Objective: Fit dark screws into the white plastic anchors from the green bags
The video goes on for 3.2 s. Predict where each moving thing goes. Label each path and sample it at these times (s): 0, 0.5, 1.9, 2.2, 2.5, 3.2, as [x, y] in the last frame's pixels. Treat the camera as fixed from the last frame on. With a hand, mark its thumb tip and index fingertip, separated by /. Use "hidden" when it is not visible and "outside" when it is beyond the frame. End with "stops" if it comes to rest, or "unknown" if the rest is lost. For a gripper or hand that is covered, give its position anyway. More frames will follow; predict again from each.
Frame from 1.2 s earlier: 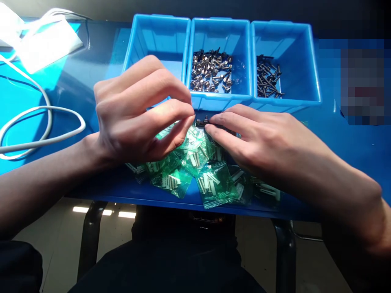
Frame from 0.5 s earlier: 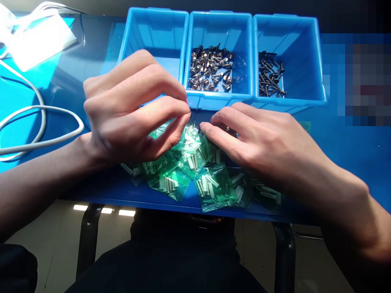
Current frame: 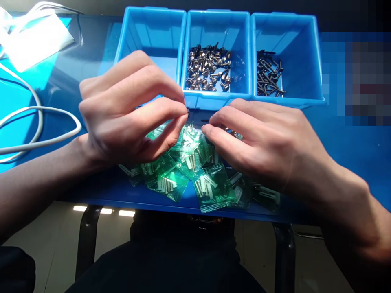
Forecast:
dark screw with shiny head: hidden [211, 117] [249, 32] hidden hidden hidden
left hand: [178, 128]/[186, 114] [179, 131]/[197, 103] [168, 107]/[180, 81] [168, 103]/[178, 80] [168, 103]/[179, 79] [166, 108]/[183, 95]
right hand: [220, 135]/[215, 133] [226, 124]/[209, 108] [291, 60]/[279, 17] [227, 128]/[211, 120] [224, 128]/[206, 117] [275, 61]/[262, 56]

